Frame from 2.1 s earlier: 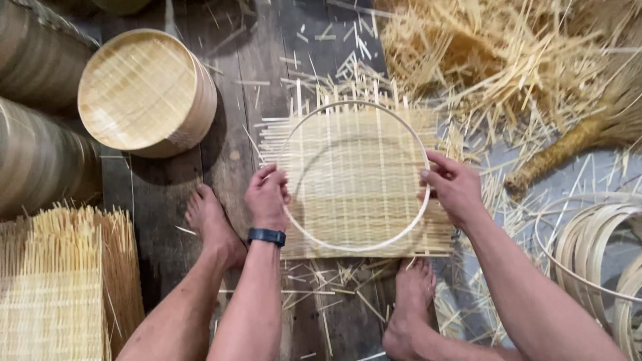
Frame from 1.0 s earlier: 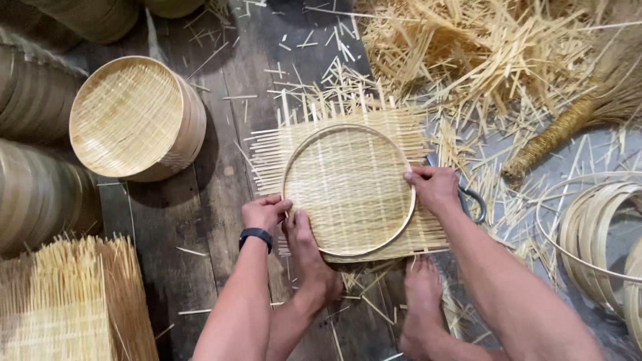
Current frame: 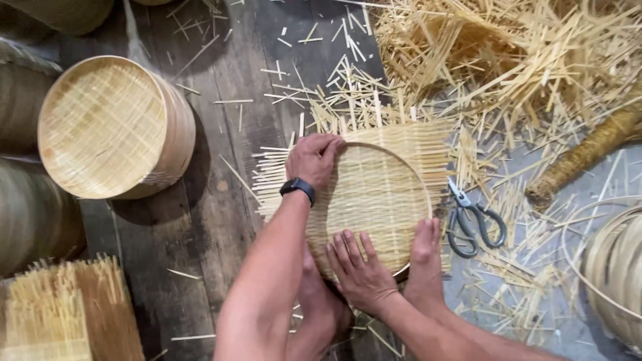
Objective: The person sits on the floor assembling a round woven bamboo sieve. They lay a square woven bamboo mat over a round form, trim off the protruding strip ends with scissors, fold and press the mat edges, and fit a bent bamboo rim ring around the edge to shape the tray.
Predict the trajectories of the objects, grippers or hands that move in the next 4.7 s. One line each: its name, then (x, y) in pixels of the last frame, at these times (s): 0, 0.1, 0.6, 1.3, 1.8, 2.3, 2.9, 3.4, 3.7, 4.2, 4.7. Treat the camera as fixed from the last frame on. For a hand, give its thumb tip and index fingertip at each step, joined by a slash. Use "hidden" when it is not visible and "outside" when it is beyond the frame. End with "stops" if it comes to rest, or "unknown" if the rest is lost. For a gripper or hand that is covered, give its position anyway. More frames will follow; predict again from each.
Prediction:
thin bamboo rim ring: (368, 211) (371, 210) (361, 214) (358, 222) (354, 208) (346, 187) (367, 242) (366, 246) (361, 242) (368, 254) (366, 258)
woven bamboo mat: (363, 204) (366, 199) (360, 210) (358, 221) (354, 208) (346, 187) (367, 232) (366, 248) (361, 243) (368, 256) (366, 260)
round dark wooden form: hidden hidden hidden hidden hidden hidden (369, 226) (367, 247) (361, 241) (370, 253) (369, 258)
metal scissors: (469, 214) (469, 214) (469, 214) (469, 214) (469, 214) (469, 214) (469, 214) (469, 214) (469, 214) (468, 222) (470, 241)
left hand: (340, 140)/(341, 141) (336, 146)/(335, 148) (343, 133)/(333, 150) (319, 149)/(313, 160) (286, 168)/(289, 177) (268, 190)/(268, 195) (251, 221)/(261, 208) (340, 237)/(295, 226) (353, 253)/(304, 231) (325, 225)/(291, 201) (330, 220)/(301, 195)
right hand: (335, 280)/(330, 244) (341, 284)/(333, 243) (359, 135)/(361, 145) (394, 148)/(389, 169) (424, 143)/(414, 150) (439, 182)/(451, 200) (489, 192)/(457, 186) (394, 229)/(402, 191) (370, 231)/(350, 201) (445, 218)/(448, 204) (475, 258)/(480, 251)

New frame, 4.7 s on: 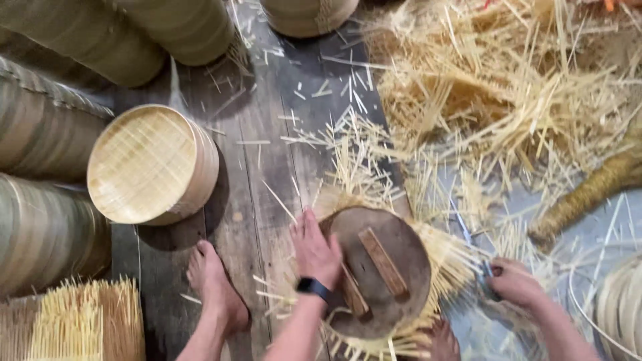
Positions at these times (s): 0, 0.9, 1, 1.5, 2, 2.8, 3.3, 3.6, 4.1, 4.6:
thin bamboo rim ring: (369, 273) (363, 253) (363, 256) (357, 258) (356, 254) (364, 249) stops
woven bamboo mat: (369, 275) (365, 258) (364, 259) (354, 262) (351, 257) (359, 253) stops
round dark wooden form: (371, 272) (363, 253) (363, 256) (357, 259) (357, 254) (365, 249) stops
metal scissors: (481, 263) (437, 217) (428, 213) (432, 224) (437, 215) (438, 222) (441, 226) (440, 223) (441, 229) (444, 222)
left hand: (334, 234)/(306, 209) (392, 263)/(379, 220) (391, 264)/(380, 220) (370, 282)/(388, 242) (377, 279)/(359, 244) (393, 230)/(335, 224) (402, 242)/(351, 213) (405, 243)/(353, 212) (407, 244)/(355, 213) (403, 252)/(357, 212)
right hand: (487, 281)/(493, 273) (433, 230)/(453, 217) (436, 222)/(450, 213) (446, 229)/(453, 224) (457, 221)/(460, 218) (442, 234)/(456, 216) (454, 243)/(463, 223) (441, 243)/(457, 225) (441, 245)/(447, 238) (458, 230)/(468, 228)

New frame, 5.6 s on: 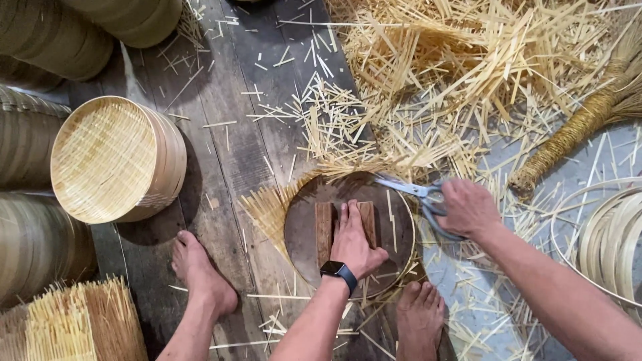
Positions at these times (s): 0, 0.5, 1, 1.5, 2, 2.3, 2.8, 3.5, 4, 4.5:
metal scissors: (423, 194) (413, 190) (407, 192) (412, 188) (413, 190) (418, 195) (419, 201) (416, 198) (497, 148) (471, 200)
left hand: (382, 252)/(350, 201) (372, 256)/(359, 206) (361, 263)/(368, 219) (353, 273)/(370, 231) (361, 202)/(310, 226) (375, 215)/(316, 219) (389, 223)/(345, 203) (383, 259)/(341, 212) (381, 222)/(356, 195) (311, 169)/(296, 161)
right hand: (429, 202)/(447, 194) (416, 199)/(438, 185) (421, 204)/(422, 193) (425, 196)/(436, 185) (426, 194)/(439, 184) (421, 202)/(443, 187) (432, 203)/(440, 192) (434, 210)/(438, 194) (483, 162)/(494, 172) (458, 198)/(475, 206)

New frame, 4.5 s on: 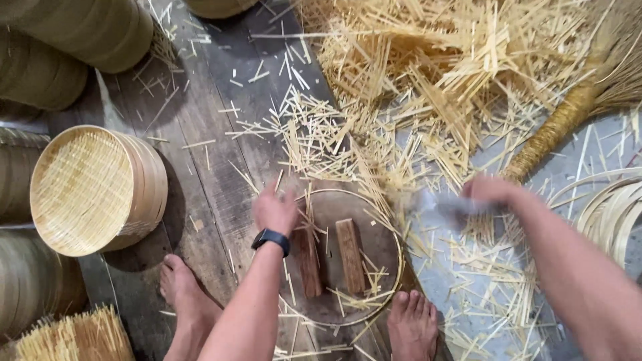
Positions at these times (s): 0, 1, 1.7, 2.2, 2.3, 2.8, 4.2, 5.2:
thin bamboo rim ring: (335, 258) (338, 262) (341, 266) (342, 256) (339, 256) (338, 236) (236, 225) (320, 259)
woven bamboo mat: (335, 258) (338, 262) (341, 266) (342, 256) (339, 256) (338, 236) (236, 225) (320, 259)
round dark wooden form: (333, 258) (333, 258) (333, 258) (333, 258) (333, 258) (333, 258) (356, 265) hidden
left hand: (293, 186)/(278, 178) (341, 191)/(334, 190) (281, 241)/(279, 239) (286, 285)/(284, 282) (286, 280)/(285, 281) (326, 294)/(320, 297) (121, 213)/(154, 244) (390, 314)/(380, 279)
right hand: (445, 203)/(463, 209) (396, 242)/(397, 240) (405, 258)/(409, 252) (403, 266)/(409, 263) (400, 262)/(406, 259) (400, 249)/(405, 247) (389, 294)/(388, 267) (407, 283)/(406, 278)

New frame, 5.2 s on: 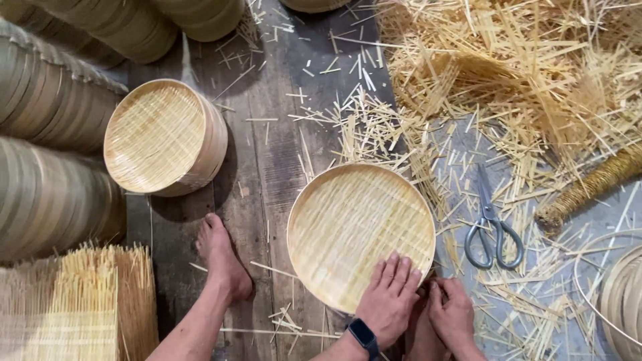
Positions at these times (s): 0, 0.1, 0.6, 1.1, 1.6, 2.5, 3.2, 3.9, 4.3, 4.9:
thin bamboo rim ring: (361, 239) (360, 228) (217, 135) (129, 131) (133, 134) (151, 138) stops
woven bamboo mat: (361, 239) (360, 228) (217, 135) (129, 131) (133, 134) (151, 138) stops
woven bamboo mat: hidden hidden hidden (35, 326) (35, 326) (31, 340) (56, 342) outside (83, 339) (1, 235)
left hand: (418, 305)/(414, 271) (396, 300)/(403, 271) (228, 199)/(234, 190) (168, 179)/(173, 166) (167, 180)/(173, 171) (189, 217)/(187, 218) (206, 220)/(198, 221) (205, 220)/(200, 221) (209, 221)/(207, 220) (218, 219)/(205, 211)
right hand: (432, 286)/(432, 282) (431, 284)/(431, 281) (432, 282)/(433, 279) (445, 279)/(444, 282) (441, 278)/(443, 280) (431, 275)/(432, 275) (432, 279)/(434, 278) (432, 277)/(432, 276) (434, 278)/(435, 278) (452, 264)/(445, 265)

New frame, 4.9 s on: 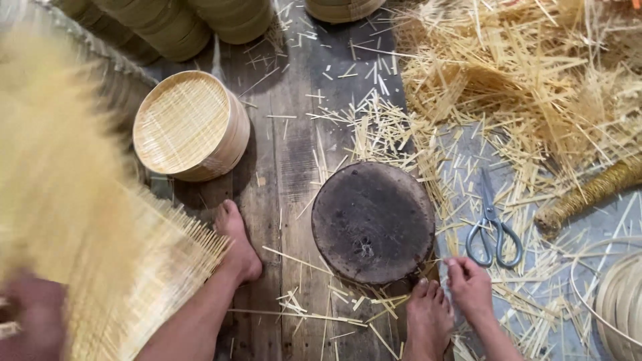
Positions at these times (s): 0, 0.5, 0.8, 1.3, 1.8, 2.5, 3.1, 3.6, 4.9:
woven bamboo mat: (60, 191) (371, 231) (374, 224) (369, 223) (375, 214) (374, 223) stops
woven bamboo mat: (150, 271) (137, 270) stops
thin bamboo rim ring: (612, 292) (612, 292) (612, 292) (612, 292) (612, 292) (628, 195) (424, 242) (377, 206) (375, 225)
left hand: (240, 197)/(228, 192) (399, 313)/(404, 299) (342, 247)/(310, 227) (337, 251)/(311, 231) (366, 272)/(381, 241) (387, 249)/(375, 205) (330, 213)/(348, 225) (289, 196)/(303, 196) (314, 226)/(310, 224)
right hand: (450, 263)/(444, 264) (448, 243)/(447, 241) (452, 233)/(452, 230) (415, 244)/(435, 223) (472, 240)/(491, 224) (596, 294)/(588, 278) (551, 220)/(538, 223) (474, 159)/(455, 174) (441, 217)/(445, 204)

